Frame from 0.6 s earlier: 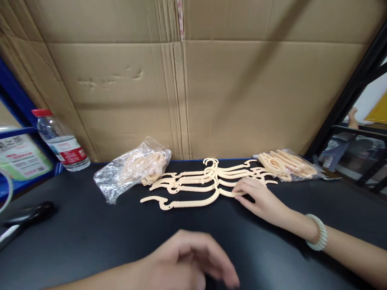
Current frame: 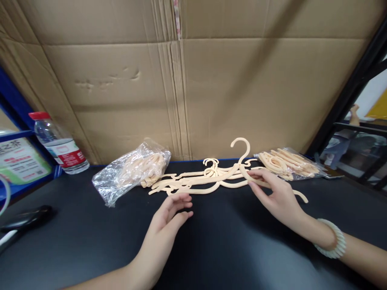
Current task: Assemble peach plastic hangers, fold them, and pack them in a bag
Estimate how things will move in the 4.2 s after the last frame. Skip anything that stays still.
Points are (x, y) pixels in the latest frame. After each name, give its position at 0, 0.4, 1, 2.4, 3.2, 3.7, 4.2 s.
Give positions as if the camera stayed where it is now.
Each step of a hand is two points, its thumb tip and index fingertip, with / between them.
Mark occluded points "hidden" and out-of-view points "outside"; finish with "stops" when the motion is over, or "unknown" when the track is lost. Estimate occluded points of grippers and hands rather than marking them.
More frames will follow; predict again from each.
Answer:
peach folding plastic hanger: (238, 167) (227, 179) (213, 177) (213, 175) (225, 213) (211, 222) (215, 224)
left hand: (190, 208)/(190, 198) (199, 220)/(200, 190) (195, 196)/(194, 194) (192, 195)/(188, 191) (197, 202)/(190, 191) (202, 204)/(196, 201) (207, 212)/(200, 208)
right hand: (251, 182)/(247, 175) (244, 195)/(238, 190) (256, 184)/(249, 184) (253, 187)/(242, 178) (245, 184)/(246, 186) (236, 226)/(224, 219) (240, 247)/(216, 217)

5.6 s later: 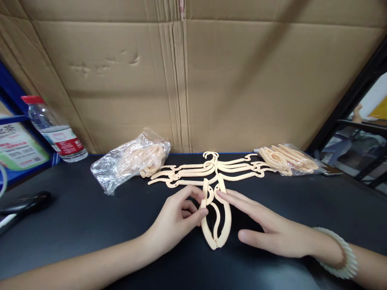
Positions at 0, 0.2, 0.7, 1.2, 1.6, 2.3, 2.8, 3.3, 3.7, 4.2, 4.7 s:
peach folding plastic hanger: (218, 176) (218, 176) (218, 176) (218, 176) (218, 176) (218, 177) (219, 167) (232, 150) (218, 166) (214, 168) (214, 167)
left hand: (208, 208)/(204, 203) (208, 208)/(205, 202) (197, 211)/(204, 203) (197, 214)/(206, 212) (189, 205)/(195, 208) (190, 206)/(198, 211) (189, 206)/(199, 207) (187, 198)/(189, 176) (190, 201)/(196, 175) (189, 186)/(192, 184) (189, 188)/(191, 185)
right hand: (241, 238)/(221, 195) (241, 238)/(221, 195) (235, 214)/(221, 190) (235, 227)/(217, 207) (243, 190)/(233, 184) (245, 179)/(241, 180) (247, 175)/(246, 176) (254, 167)/(250, 165) (250, 176)/(243, 174) (249, 177)/(251, 176) (253, 175)/(250, 173)

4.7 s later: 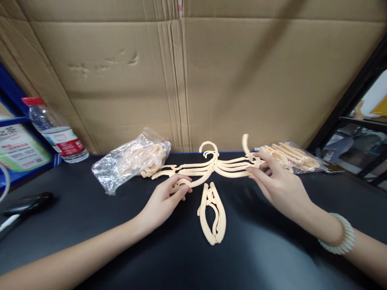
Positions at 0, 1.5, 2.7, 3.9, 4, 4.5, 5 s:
peach folding plastic hanger: (214, 166) (218, 205) (219, 205) (228, 207) (228, 205) (230, 192) (234, 195)
left hand: (190, 188)/(192, 184) (194, 183)/(188, 185) (209, 203)/(207, 195) (210, 216)/(216, 213) (207, 217)/(217, 213) (207, 224)/(222, 216) (208, 232)/(225, 223)
right hand: (253, 173)/(251, 171) (239, 188)/(238, 175) (236, 235)/(217, 200) (235, 209)/(222, 192) (236, 204)/(224, 187) (242, 200)/(229, 184) (242, 198)/(226, 184)

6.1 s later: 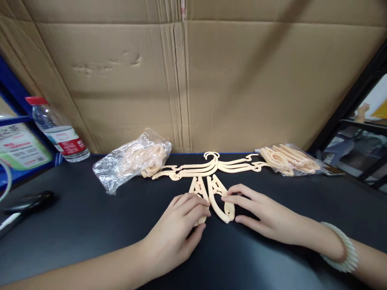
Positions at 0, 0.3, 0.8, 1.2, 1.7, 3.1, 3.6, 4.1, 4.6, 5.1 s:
peach folding plastic hanger: (217, 167) (217, 167) (217, 167) (217, 167) (217, 167) (217, 167) (219, 164) (233, 148) (225, 155) (217, 168)
left hand: (200, 223)/(213, 221) (203, 221)/(212, 214) (185, 194)/(193, 191) (185, 194)/(192, 193) (185, 194)/(193, 192) (185, 194)/(192, 192) (186, 192)/(191, 191) (185, 188)/(185, 174) (183, 185)/(177, 163) (181, 181)/(177, 164)
right hand: (239, 218)/(221, 205) (238, 210)/(222, 204) (244, 188)/(234, 191) (243, 191)/(234, 191) (243, 193)/(233, 192) (250, 178)/(242, 170) (249, 173)/(248, 174) (261, 165)/(256, 161) (258, 170)/(250, 168) (256, 174)/(247, 172)

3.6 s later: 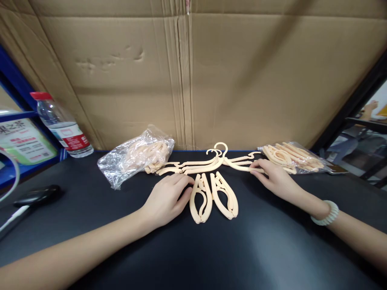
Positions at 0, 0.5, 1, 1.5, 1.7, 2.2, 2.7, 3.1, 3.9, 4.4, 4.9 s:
peach folding plastic hanger: (223, 160) (238, 144) (230, 151) (222, 163) (222, 163) (220, 159) (219, 160) (219, 159) (224, 204) (226, 206) (227, 207)
left hand: (190, 188)/(195, 187) (189, 184)/(189, 170) (187, 181)/(181, 159) (185, 177)/(181, 160) (183, 174)/(177, 154) (191, 184)/(194, 171) (189, 183)/(194, 170) (189, 182)/(194, 170) (205, 187)/(201, 194) (209, 196)/(204, 197) (213, 197)/(204, 204)
right hand: (252, 170)/(251, 171) (265, 162)/(259, 158) (262, 167)/(254, 164) (259, 171)/(251, 169) (258, 171)/(251, 170) (255, 172)/(246, 168) (260, 169)/(257, 168) (253, 175)/(246, 161) (250, 210)/(239, 201) (247, 223)/(226, 198) (245, 224)/(226, 199)

